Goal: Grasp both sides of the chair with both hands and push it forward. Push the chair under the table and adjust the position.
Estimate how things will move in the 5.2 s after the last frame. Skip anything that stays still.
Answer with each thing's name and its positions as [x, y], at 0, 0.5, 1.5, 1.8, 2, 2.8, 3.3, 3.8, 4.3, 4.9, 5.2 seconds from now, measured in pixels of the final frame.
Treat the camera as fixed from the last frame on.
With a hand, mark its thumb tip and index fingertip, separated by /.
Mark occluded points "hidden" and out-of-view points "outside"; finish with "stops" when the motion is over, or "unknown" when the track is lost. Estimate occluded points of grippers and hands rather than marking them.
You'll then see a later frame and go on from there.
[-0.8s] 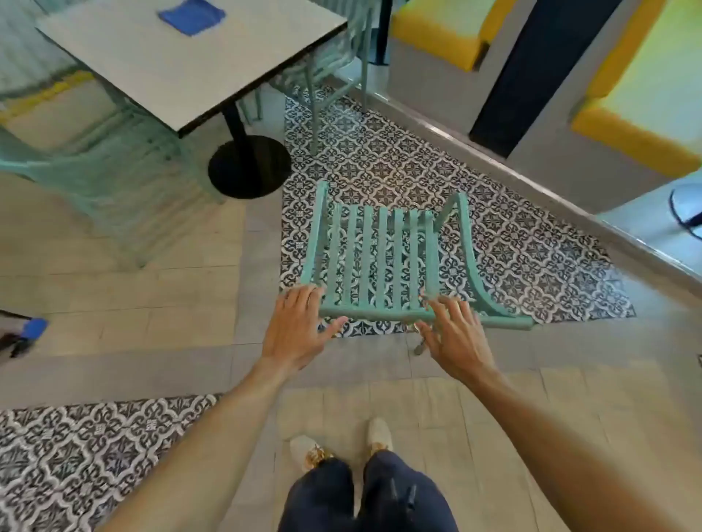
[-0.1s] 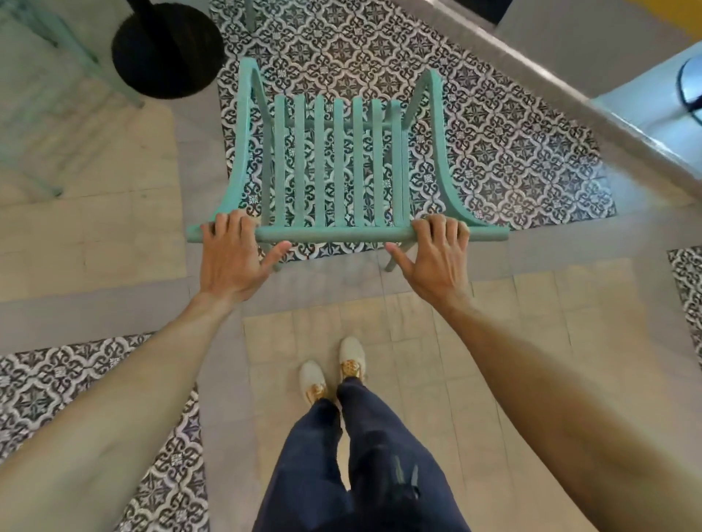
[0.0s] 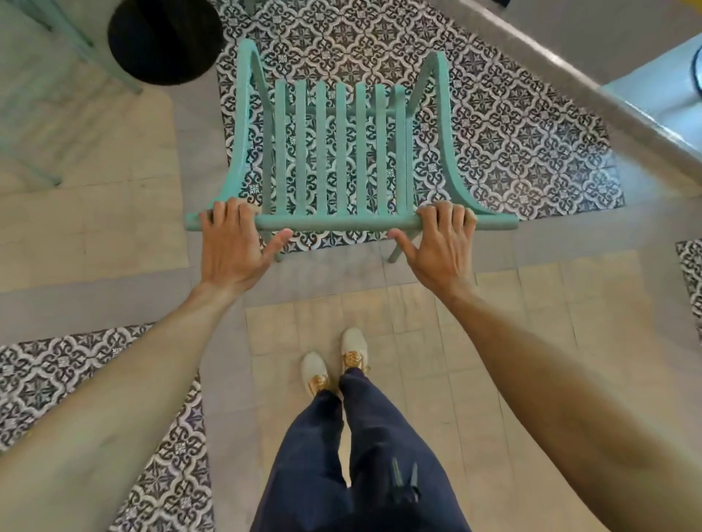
mint green slatted armchair: [342, 168] [342, 172] [382, 96] [369, 48] [362, 21] outside outside outside outside outside outside
left hand: [285, 224]/[248, 218] [286, 220]/[250, 216] [352, 162]/[310, 175] [350, 117]/[312, 133] [351, 93]/[315, 116] outside/[274, 18] outside outside outside outside outside
right hand: [397, 224]/[427, 219] [398, 223]/[429, 219] [448, 126]/[466, 120] [439, 69]/[454, 67] [436, 36]/[449, 38] outside outside outside outside outside outside

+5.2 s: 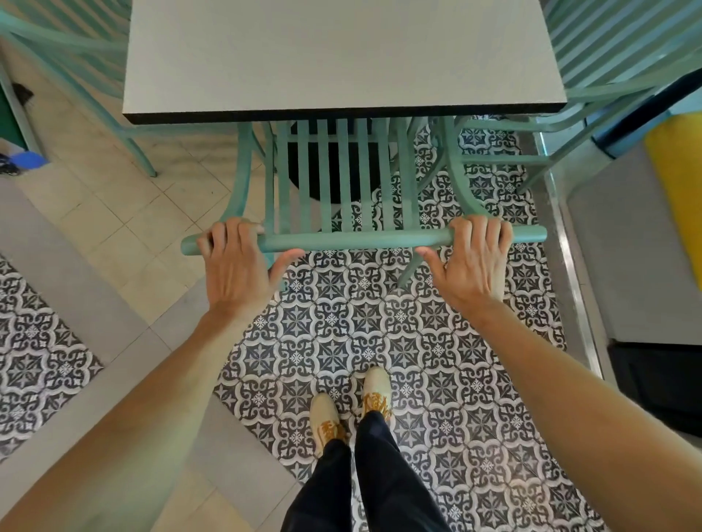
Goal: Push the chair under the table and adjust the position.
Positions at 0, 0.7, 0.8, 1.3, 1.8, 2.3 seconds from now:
mint green slatted armchair: [348, 190] [334, 198] [336, 198] [341, 189] stops
left hand: [297, 242]/[253, 236] [275, 251]/[232, 242] [280, 253]/[237, 244] [286, 238]/[244, 231] [293, 242]/[251, 234] [293, 240]/[251, 235]
right hand: [424, 239]/[459, 234] [405, 253]/[439, 246] [410, 255]/[444, 245] [416, 239]/[450, 231] [422, 240]/[455, 231] [421, 240]/[454, 232]

